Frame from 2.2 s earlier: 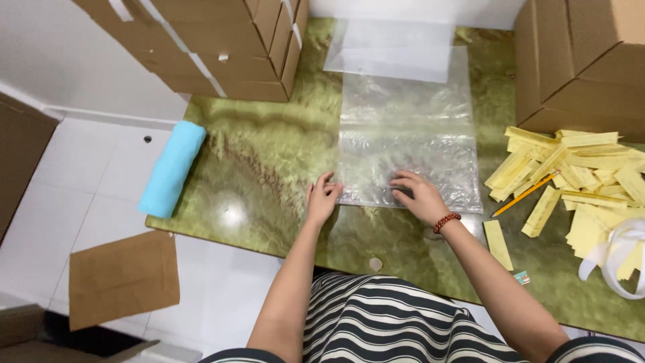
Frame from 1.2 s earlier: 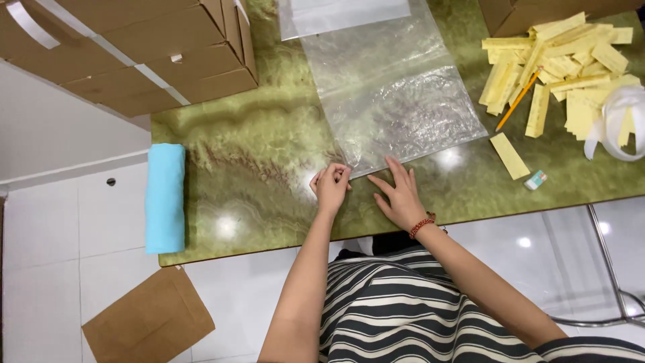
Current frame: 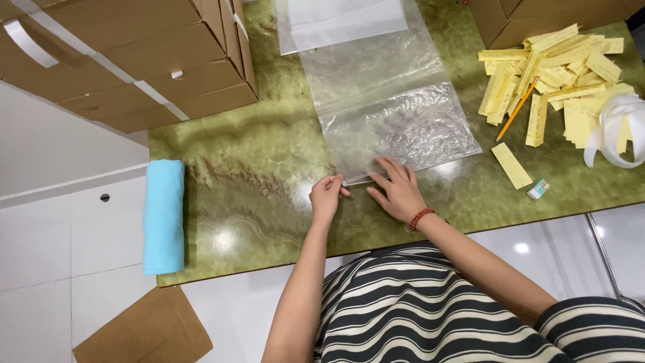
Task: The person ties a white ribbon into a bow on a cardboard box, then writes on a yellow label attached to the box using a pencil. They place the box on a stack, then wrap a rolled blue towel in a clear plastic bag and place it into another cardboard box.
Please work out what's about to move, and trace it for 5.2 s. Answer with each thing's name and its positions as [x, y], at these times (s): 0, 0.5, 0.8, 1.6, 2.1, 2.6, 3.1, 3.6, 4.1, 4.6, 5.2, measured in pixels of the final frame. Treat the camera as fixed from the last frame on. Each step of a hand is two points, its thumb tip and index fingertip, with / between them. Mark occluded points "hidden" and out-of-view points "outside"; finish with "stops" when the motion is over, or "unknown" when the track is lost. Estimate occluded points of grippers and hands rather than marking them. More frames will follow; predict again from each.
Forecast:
clear plastic bag: [383, 96] [373, 94] [382, 90] [381, 103] [378, 57] [381, 75] stops
rolled blue towel: [164, 217] [164, 217] [164, 217] [164, 217] [164, 217] [163, 215] [196, 208] [241, 179] [397, 144] [431, 138] [434, 152]
left hand: [341, 177]/[345, 182] [351, 170]/[338, 154] [376, 162]/[370, 139] [364, 129]/[370, 98] [381, 137]/[375, 93] [197, 191]/[170, 186] [204, 204]/[184, 221] [247, 174]/[229, 182] [413, 143]/[386, 141] [390, 131]/[387, 131] [351, 157]/[356, 144]
right hand: [369, 187]/[368, 173] [432, 150]/[449, 119] [443, 140]/[464, 112] [360, 103]/[378, 82] [365, 131]/[366, 91] [385, 158]/[388, 142] [387, 159]/[386, 144] [399, 138]/[396, 138] [435, 111]/[388, 128] [417, 125]/[436, 120] [420, 144]/[438, 132]

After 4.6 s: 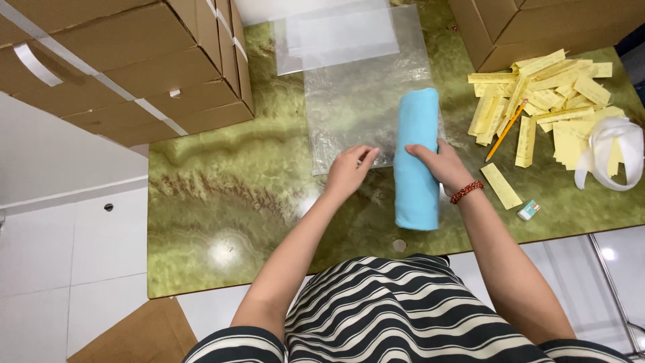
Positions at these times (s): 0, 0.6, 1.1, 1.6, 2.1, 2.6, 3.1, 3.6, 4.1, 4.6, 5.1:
clear plastic bag: [370, 93] [372, 94] [370, 92] [370, 90] [371, 92] [370, 90] [369, 89] [369, 92] [370, 90] [365, 98] [365, 131]
rolled blue towel: [417, 159] [421, 172] [434, 174] [434, 172] [433, 174] [433, 173] [434, 171] [433, 173] [406, 189] [391, 181] [387, 153]
left hand: [377, 152]/[375, 152] [343, 175]/[348, 163] [341, 174]/[347, 163] [338, 168]/[346, 166] [340, 174]/[344, 162] [338, 170]/[340, 168] [332, 170]/[340, 162] [332, 166]/[337, 168] [328, 162]/[337, 145] [329, 164]/[337, 140] [341, 211]/[353, 198]
right hand: [403, 147]/[423, 142] [408, 165]/[426, 153] [430, 158]/[438, 164] [431, 156]/[441, 161] [426, 158]/[436, 162] [427, 156]/[438, 163] [429, 155]/[439, 161] [430, 156]/[440, 163] [398, 179]/[407, 171] [384, 156]/[387, 165] [394, 142]/[391, 150]

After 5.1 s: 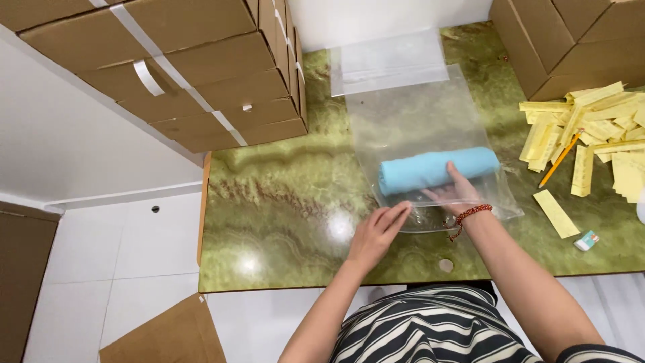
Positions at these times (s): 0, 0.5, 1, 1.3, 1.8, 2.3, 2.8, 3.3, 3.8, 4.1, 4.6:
clear plastic bag: [423, 146] [416, 150] [416, 151] [408, 144] [408, 144] [400, 138] [403, 144] [419, 161] [422, 165] [421, 162] [414, 148]
rolled blue towel: [438, 170] [429, 170] [427, 165] [417, 152] [414, 147] [396, 127] [397, 126] [414, 141] [416, 144] [415, 141] [400, 109]
left hand: [392, 222]/[406, 210] [372, 220]/[353, 205] [379, 212]/[377, 218] [376, 219]/[374, 223] [375, 195]/[372, 198] [373, 199]/[372, 209] [368, 196]/[367, 209] [368, 208]/[366, 216] [378, 182]/[350, 178] [372, 178]/[350, 169] [372, 182]/[354, 169]
right hand: [445, 160]/[440, 169] [440, 174]/[463, 176] [414, 198]/[416, 172] [399, 181]/[403, 154] [396, 184]/[399, 158] [385, 162]/[382, 142] [416, 162]/[431, 159] [451, 202]/[478, 177] [407, 187]/[412, 152] [413, 174]/[402, 151] [397, 137]/[387, 114]

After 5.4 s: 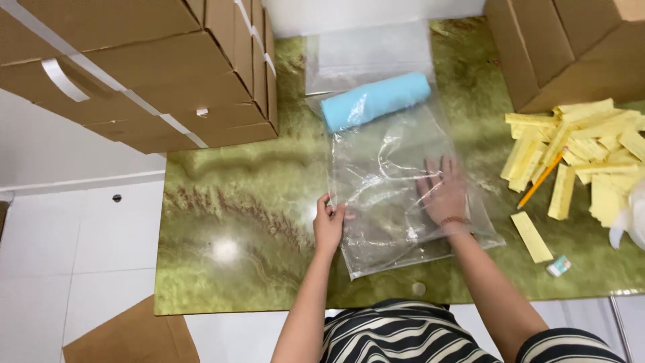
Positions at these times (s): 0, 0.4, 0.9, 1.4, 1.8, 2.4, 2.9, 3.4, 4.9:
clear plastic bag: [393, 171] [393, 175] [391, 188] [385, 191] [385, 188] [380, 186] [381, 191] stops
rolled blue towel: [375, 101] [375, 101] [379, 110] [378, 115] [378, 116] [378, 123] stops
left hand: [344, 206]/[333, 197] [342, 220]/[329, 207] [328, 230]/[319, 215] [333, 192]/[319, 167] [362, 163]/[348, 135] [357, 172]/[347, 148] [360, 180]/[340, 150] [331, 214]/[321, 191] [324, 257]/[315, 236]
right hand: [415, 181]/[424, 160] [434, 242]/[439, 215] [459, 269]/[452, 278] [417, 155]/[417, 142] [375, 153]/[378, 128] [366, 167]/[364, 147] [390, 172]/[402, 152] [403, 215]/[409, 193] [337, 286]/[341, 276]

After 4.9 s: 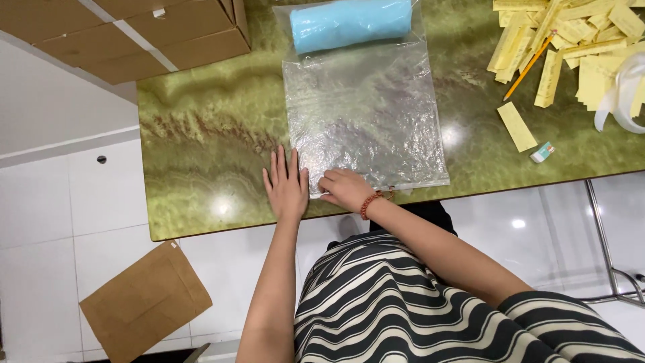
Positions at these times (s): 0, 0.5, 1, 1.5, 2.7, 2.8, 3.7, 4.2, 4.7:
clear plastic bag: [361, 99] [363, 97] [363, 102] [356, 74] [360, 79] [360, 87] [360, 110] [365, 117] [365, 117]
rolled blue towel: [351, 24] [351, 24] [351, 25] [346, 9] [353, 48] [354, 60] [360, 88] stops
left hand: [306, 170]/[295, 150] [301, 153]/[289, 137] [293, 109]/[290, 109] [278, 72]/[279, 73] [280, 118]/[286, 124] [289, 130]/[293, 137] [292, 158]/[288, 167] [335, 103]/[324, 93] [441, 61]/[444, 51]
right hand: [322, 198]/[326, 189] [436, 175]/[441, 168] [426, 91]/[431, 89] [441, 57]/[439, 58] [446, 96]/[445, 99] [440, 107]/[442, 109] [438, 147]/[443, 144] [447, 143]/[447, 154] outside

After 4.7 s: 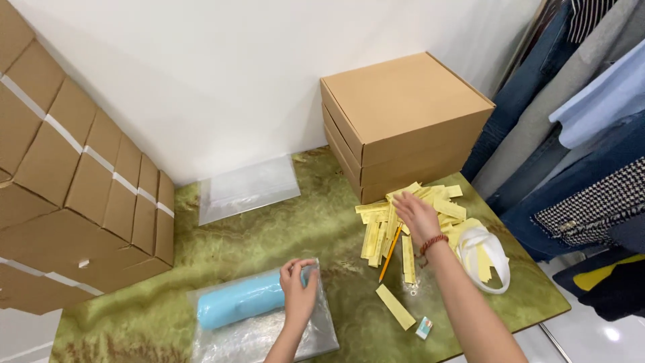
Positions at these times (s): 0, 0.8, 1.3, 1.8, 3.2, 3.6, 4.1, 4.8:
clear plastic bag: [262, 318] [262, 318] [262, 318] [262, 318] [262, 318] [262, 318] [262, 318] [273, 329]
rolled blue towel: [250, 297] [250, 297] [250, 297] [250, 297] [250, 297] [250, 297] [250, 297] [272, 305]
brown cardboard box with hinged lid: [406, 104] [410, 108] [409, 139] [340, 186] [310, 226] [311, 214] [303, 211] [303, 211]
left hand: [315, 273]/[315, 266] [301, 252]/[302, 244] [293, 265]/[272, 248] [257, 291]/[242, 275] [150, 268]/[179, 267] [192, 277]/[191, 263] [175, 293]/[182, 285] [224, 356]/[206, 337]
right hand: [406, 196]/[403, 196] [394, 132]/[411, 153] [376, 179]/[391, 194] [289, 260]/[313, 264] [263, 253]/[266, 259] [237, 148]/[245, 170] [232, 172]/[233, 175] [330, 319]/[343, 308]

